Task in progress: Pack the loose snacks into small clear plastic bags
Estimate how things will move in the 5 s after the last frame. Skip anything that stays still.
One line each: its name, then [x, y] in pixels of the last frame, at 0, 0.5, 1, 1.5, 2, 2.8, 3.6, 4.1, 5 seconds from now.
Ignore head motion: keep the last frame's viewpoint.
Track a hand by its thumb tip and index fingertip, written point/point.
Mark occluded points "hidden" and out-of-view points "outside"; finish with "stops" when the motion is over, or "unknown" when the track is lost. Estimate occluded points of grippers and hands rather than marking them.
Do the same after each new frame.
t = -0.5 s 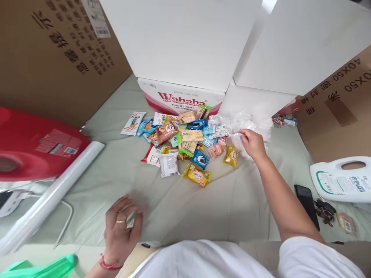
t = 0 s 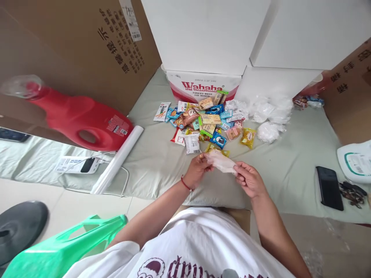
clear plastic bag: [221, 161] [216, 168] [223, 175] [217, 176] [222, 173] [221, 182] [229, 186] [237, 184] [225, 183]
yellow cake packet: [216, 150] [216, 150] [216, 150] [216, 150] [216, 150] [216, 150] [216, 150] [216, 150] [261, 134]
left hand: [217, 160]/[212, 157] [222, 172]/[218, 171] [211, 160]/[209, 167] [210, 162]/[208, 166] [203, 159]/[201, 158] [204, 156]/[202, 157] [197, 171]/[199, 169] [210, 193]/[211, 178] [217, 186]/[219, 173]
right hand: [232, 167]/[233, 168] [229, 181]/[226, 181] [245, 173]/[243, 174] [232, 177]/[230, 175] [253, 170]/[250, 171] [245, 167]/[251, 158] [256, 182]/[257, 174] [259, 170]/[254, 164] [253, 137]/[257, 130]

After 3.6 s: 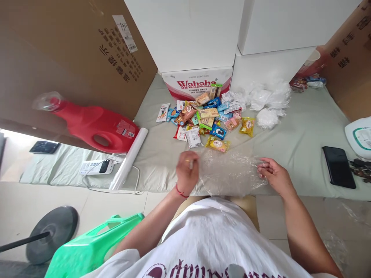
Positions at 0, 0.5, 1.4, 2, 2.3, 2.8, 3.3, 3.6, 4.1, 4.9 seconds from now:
clear plastic bag: [231, 173] [240, 172] [227, 170] stops
yellow cake packet: [218, 144] [218, 144] [258, 120] [267, 138] stops
dark blue cookie packet: [218, 132] [218, 132] [218, 132] [217, 128] [242, 122] [218, 163] [226, 153] [218, 164] stops
dark blue cookie packet: [213, 103] [213, 103] [213, 103] [213, 103] [213, 103] [213, 103] [213, 103] [213, 103] [211, 105] [221, 162]
left hand: [198, 161]/[199, 159] [214, 182]/[214, 168] [220, 176]/[221, 163] [213, 165]/[214, 153] [213, 165]/[214, 153] [209, 161]/[212, 151] [207, 159]/[208, 148] stops
right hand: [257, 168]/[258, 160] [261, 156]/[256, 152] [250, 124]/[254, 118] [219, 133]/[220, 126] [242, 124]/[238, 120] [219, 165]/[216, 156] [230, 158]/[225, 151] [222, 164]/[218, 158] [214, 106]/[213, 103] [228, 163]/[223, 161]

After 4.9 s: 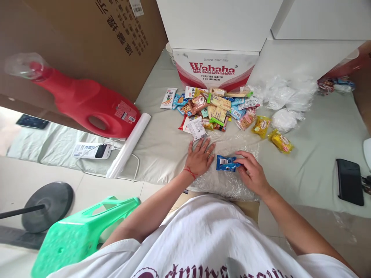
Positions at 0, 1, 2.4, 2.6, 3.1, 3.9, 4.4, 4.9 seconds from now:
clear plastic bag: [229, 172] [229, 172] [224, 168] [224, 170] [224, 173] [226, 165] [224, 165] [226, 162]
dark blue cookie packet: [230, 163] [225, 163] [221, 160] [221, 160] [220, 162] [221, 165] [220, 161] [224, 162]
left hand: [213, 155]/[215, 144] [211, 154]/[213, 143] [190, 154]/[185, 144] [206, 163]/[192, 148] [205, 163]/[197, 162] [215, 174]/[220, 164] [197, 148]/[194, 157] [212, 185]/[222, 181]
right hand: [238, 165]/[233, 163] [228, 170]/[222, 158] [222, 168]/[218, 162] [222, 169]/[217, 162] [224, 166]/[219, 160] [222, 164]/[222, 165] [225, 166]/[218, 160] [225, 164]/[219, 160]

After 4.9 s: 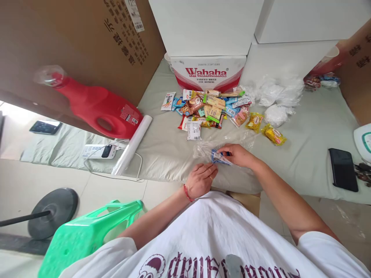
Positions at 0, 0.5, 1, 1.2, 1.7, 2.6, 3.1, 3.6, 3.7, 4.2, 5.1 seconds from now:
clear plastic bag: [222, 154] [223, 154] [228, 154] [229, 153] [215, 152] [214, 153] [229, 163] [231, 166] [231, 165] [226, 157] [235, 156]
dark blue cookie packet: [220, 158] [223, 157] [225, 156] [225, 156] [218, 159] [216, 158] [222, 158] [227, 157] [228, 158] [224, 154] [235, 158]
dark blue cookie packet: [221, 155] [222, 154] [225, 154] [225, 154] [217, 157] [216, 155] [222, 155] [227, 155] [228, 156] [223, 152] [234, 154]
left hand: [210, 176]/[219, 172] [215, 164]/[222, 156] [216, 165]/[225, 157] [216, 164]/[224, 156] [215, 162]/[218, 159] [213, 149]/[208, 144] [227, 157]/[230, 153] [222, 154]/[223, 146] [223, 154]/[225, 146] [227, 163]/[229, 160] [232, 167]/[238, 166]
right hand: [221, 156]/[215, 154] [222, 155]/[217, 145] [230, 135]/[224, 126] [220, 136]/[218, 134] [219, 158]/[214, 155] [221, 162]/[212, 155] [230, 165]/[221, 153] [240, 153]/[238, 151] [236, 158]/[238, 154] [229, 157]/[232, 159] [243, 156]/[238, 160]

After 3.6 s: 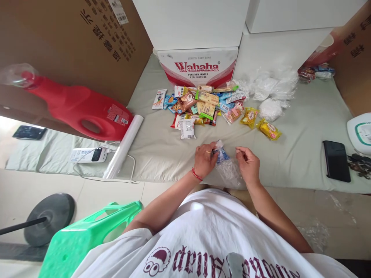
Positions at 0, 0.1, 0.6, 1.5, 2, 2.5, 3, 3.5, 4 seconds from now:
clear plastic bag: [227, 164] [226, 163] [221, 156] [229, 155] [283, 129] [304, 97] [319, 73] [322, 74] [322, 74]
dark blue cookie packet: [223, 156] [223, 156] [219, 152] [230, 156] [283, 131] [303, 98] [319, 73] [322, 75] [322, 75]
dark blue cookie packet: [222, 154] [223, 155] [219, 150] [228, 152] [283, 127] [304, 95] [319, 72] [322, 72] [322, 72]
clear plastic bag: hidden hidden hidden [269, 109] [269, 109] [269, 109] [269, 109] [270, 109] [245, 126]
wad of folded plastic bags: [271, 109] [271, 109] [271, 109] [271, 109] [271, 109] [271, 109] [271, 109] [269, 110] [244, 126]
left hand: [218, 152]/[218, 145] [219, 153]/[220, 144] [222, 162]/[225, 158] [228, 166]/[234, 165] [226, 161]/[234, 161] [192, 158]/[195, 154] [193, 156]/[195, 154] [193, 157]/[186, 168] [213, 156]/[211, 153]
right hand: [235, 151]/[233, 149] [231, 156]/[234, 152] [225, 155]/[228, 158] [238, 154]/[233, 158] [290, 132]/[287, 133] unknown

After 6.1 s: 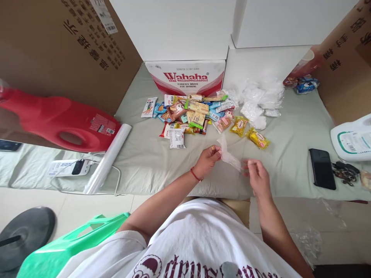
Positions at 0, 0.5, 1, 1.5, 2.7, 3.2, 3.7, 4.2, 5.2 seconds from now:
clear plastic bag: [230, 157] [227, 163] [228, 163] [230, 161] [211, 164] [214, 176] [208, 167] [214, 169] [216, 165]
left hand: [227, 152]/[222, 155] [216, 157]/[213, 158] [230, 188]/[222, 166] [194, 155]/[199, 156] [187, 154]/[188, 161] [180, 154]/[185, 159] [169, 181]/[161, 177] [203, 160]/[205, 150] [201, 161]/[199, 147]
right hand: [246, 163]/[246, 163] [241, 158]/[241, 161] [237, 158]/[236, 163] [243, 166]/[242, 169] [214, 176]/[212, 173] [228, 159]/[228, 160] [222, 138]/[222, 138] [225, 165]/[223, 153] [227, 113]/[227, 114]

